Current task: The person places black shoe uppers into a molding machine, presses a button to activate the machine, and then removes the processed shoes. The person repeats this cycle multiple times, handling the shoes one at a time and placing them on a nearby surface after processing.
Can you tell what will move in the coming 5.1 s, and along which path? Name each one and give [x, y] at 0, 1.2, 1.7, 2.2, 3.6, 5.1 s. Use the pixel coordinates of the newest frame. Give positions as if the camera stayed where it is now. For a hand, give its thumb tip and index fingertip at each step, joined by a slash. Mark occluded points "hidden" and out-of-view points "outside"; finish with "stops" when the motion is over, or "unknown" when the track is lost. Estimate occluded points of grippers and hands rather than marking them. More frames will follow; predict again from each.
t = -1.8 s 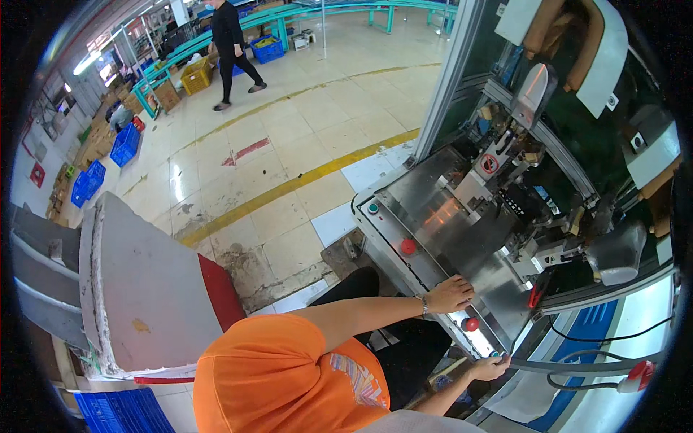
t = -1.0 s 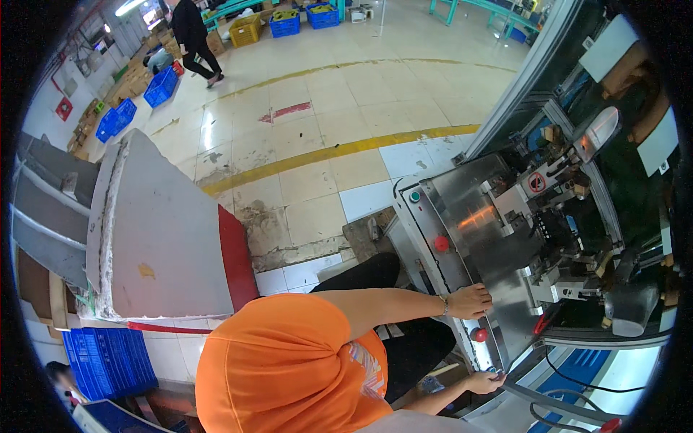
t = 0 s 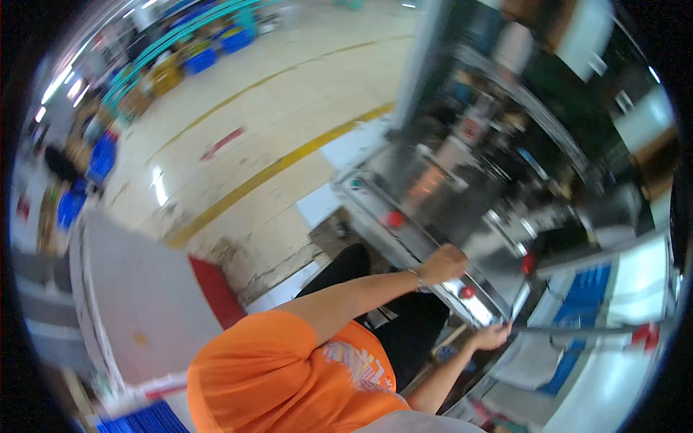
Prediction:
black boot upper: hidden outside outside outside outside [477, 407]
left hand: [461, 273]/[461, 264] [456, 263]/[463, 254] [455, 262]/[461, 253] [456, 262]/[461, 253] [450, 245]/[457, 239] [500, 396]/[493, 407]
right hand: [501, 325]/[509, 322] [495, 320]/[503, 320] [495, 320]/[503, 319] [495, 320]/[504, 319] outside outside

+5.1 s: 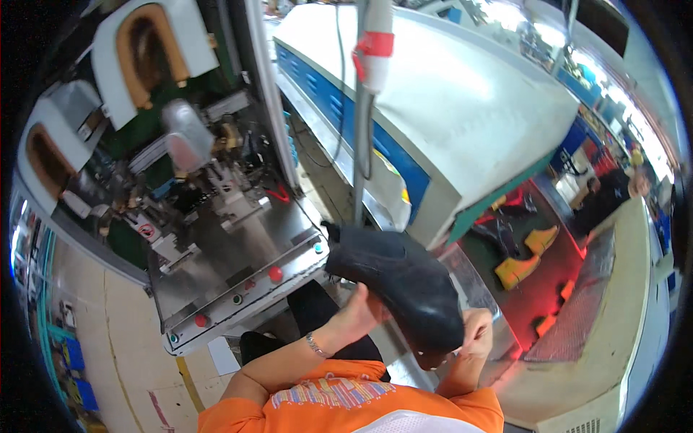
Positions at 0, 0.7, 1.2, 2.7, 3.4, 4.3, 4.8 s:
black boot upper: [401, 284] [251, 248] [223, 257] [200, 136] [218, 136] [186, 139] [187, 135]
left hand: [357, 284]/[394, 276] [244, 285]/[224, 231] [180, 213]/[191, 207] [223, 206]/[216, 177] [234, 219]/[223, 185] [233, 230]/[230, 203] [234, 219]/[230, 205]
right hand: [456, 343]/[464, 338] [270, 196]/[249, 194] [239, 204]/[231, 203] [245, 177]/[233, 181] [258, 185]/[249, 186] [331, 231]/[342, 216] [329, 245]/[344, 221]

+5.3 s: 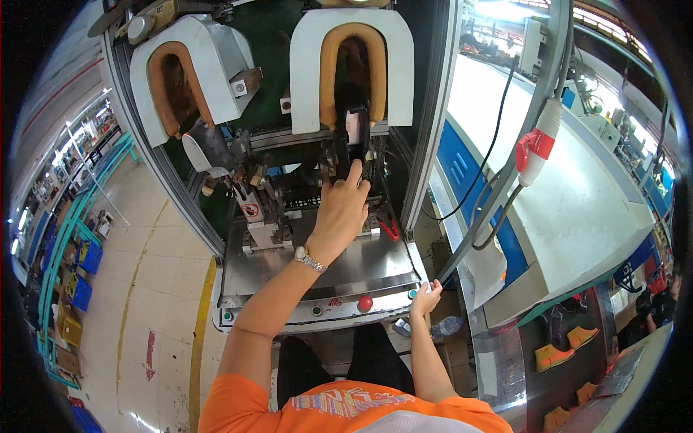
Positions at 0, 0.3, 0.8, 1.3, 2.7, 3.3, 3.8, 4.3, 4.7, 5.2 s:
black boot upper: [352, 130] [353, 130] [362, 142] stops
black boot upper: hidden hidden hidden hidden hidden [550, 385] [546, 388] [521, 370] [322, 280] [241, 280]
left hand: [364, 207]/[361, 190] [364, 204]/[363, 190] [369, 279]/[374, 260] [349, 304]/[347, 290] [345, 305]/[347, 291] [339, 302]/[341, 288] [340, 305]/[345, 290] [420, 361]/[435, 356] [299, 260]/[315, 263] [245, 267]/[256, 262]
right hand: [426, 283]/[435, 281] [427, 283]/[435, 281] [426, 281]/[434, 279] [421, 282]/[430, 279] [419, 282]/[429, 279] [486, 352]/[496, 348] [530, 404]/[538, 407] [552, 375]/[553, 357] [401, 325]/[387, 317] [352, 297]/[352, 281]

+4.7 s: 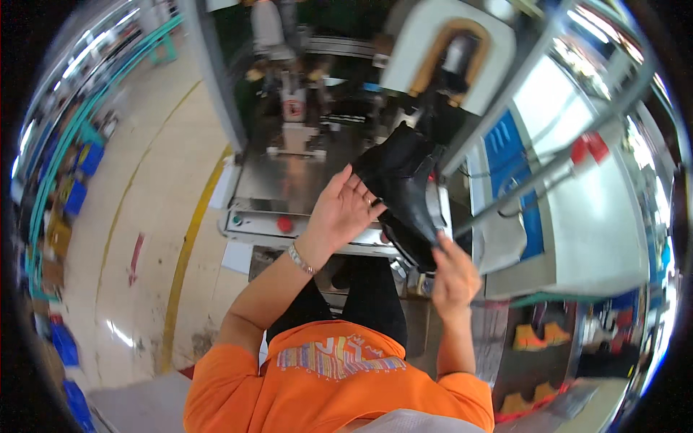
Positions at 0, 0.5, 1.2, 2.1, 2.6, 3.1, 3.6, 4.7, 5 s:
black boot upper: [403, 189] [287, 175] [265, 183] [284, 47] [279, 43] [276, 40] [281, 36] [269, 38] [269, 38]
left hand: [350, 169]/[366, 175] [284, 164]/[296, 162] [244, 151]/[263, 148] [264, 14]/[269, 12] [251, 60]/[244, 48] [262, 76]/[268, 63] [264, 95]/[270, 65] [233, 175]/[222, 156] [241, 223]/[226, 214]
right hand: [444, 263]/[436, 251] [392, 222]/[396, 205] [323, 135]/[316, 128] [321, 10]/[324, 8] [330, 82]/[332, 77] [308, 99]/[302, 102] [310, 96]/[306, 101] [336, 148]/[334, 139] [491, 126]/[504, 107]

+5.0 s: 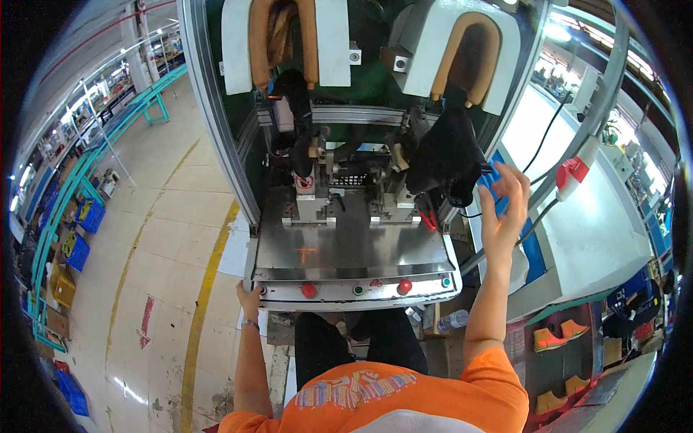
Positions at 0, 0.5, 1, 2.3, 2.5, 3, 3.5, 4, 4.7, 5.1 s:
black boot upper: [448, 158] [461, 235] [386, 268] hidden hidden hidden hidden hidden hidden hidden
left hand: [260, 289]/[244, 281] [344, 297]/[337, 270] [403, 297]/[397, 282] [394, 306]/[397, 293] [385, 290]/[390, 276] [384, 292]/[386, 283] [385, 294]/[386, 289] [386, 293]/[387, 290] [454, 368]/[470, 360] outside
right hand: [486, 187]/[495, 170] [513, 248]/[515, 225] [433, 298]/[454, 242] [508, 342]/[511, 338] [473, 300]/[478, 295] [451, 276]/[454, 275] stops

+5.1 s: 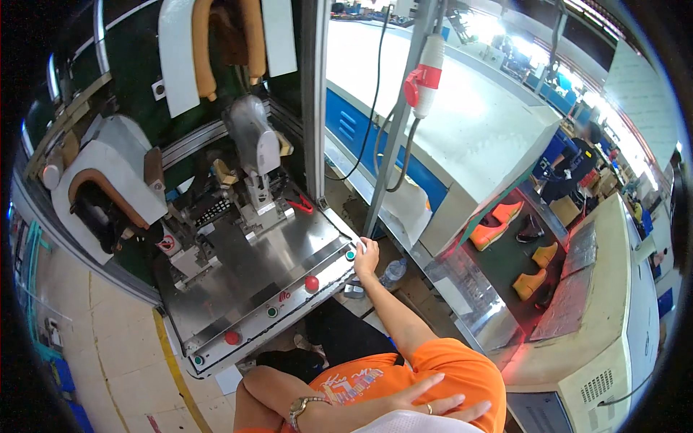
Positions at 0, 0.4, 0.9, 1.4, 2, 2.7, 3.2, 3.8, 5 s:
black boot upper: [108, 220] [108, 220] [108, 220] [108, 220] [108, 220] [108, 220] [108, 220] [108, 220] [99, 231]
left hand: outside outside [444, 385]/[461, 371] [440, 376]/[458, 362] [439, 374]/[459, 361] [436, 386]/[458, 377] [208, 377]/[201, 373] [211, 362]/[204, 355] [205, 358]/[190, 341]
right hand: [359, 244]/[362, 240] [359, 242]/[362, 238] [367, 233]/[371, 229] [368, 232]/[371, 228] [366, 232]/[370, 228] [366, 232]/[369, 229] [362, 235]/[365, 233] [301, 235]/[297, 230] [82, 192]/[75, 186]

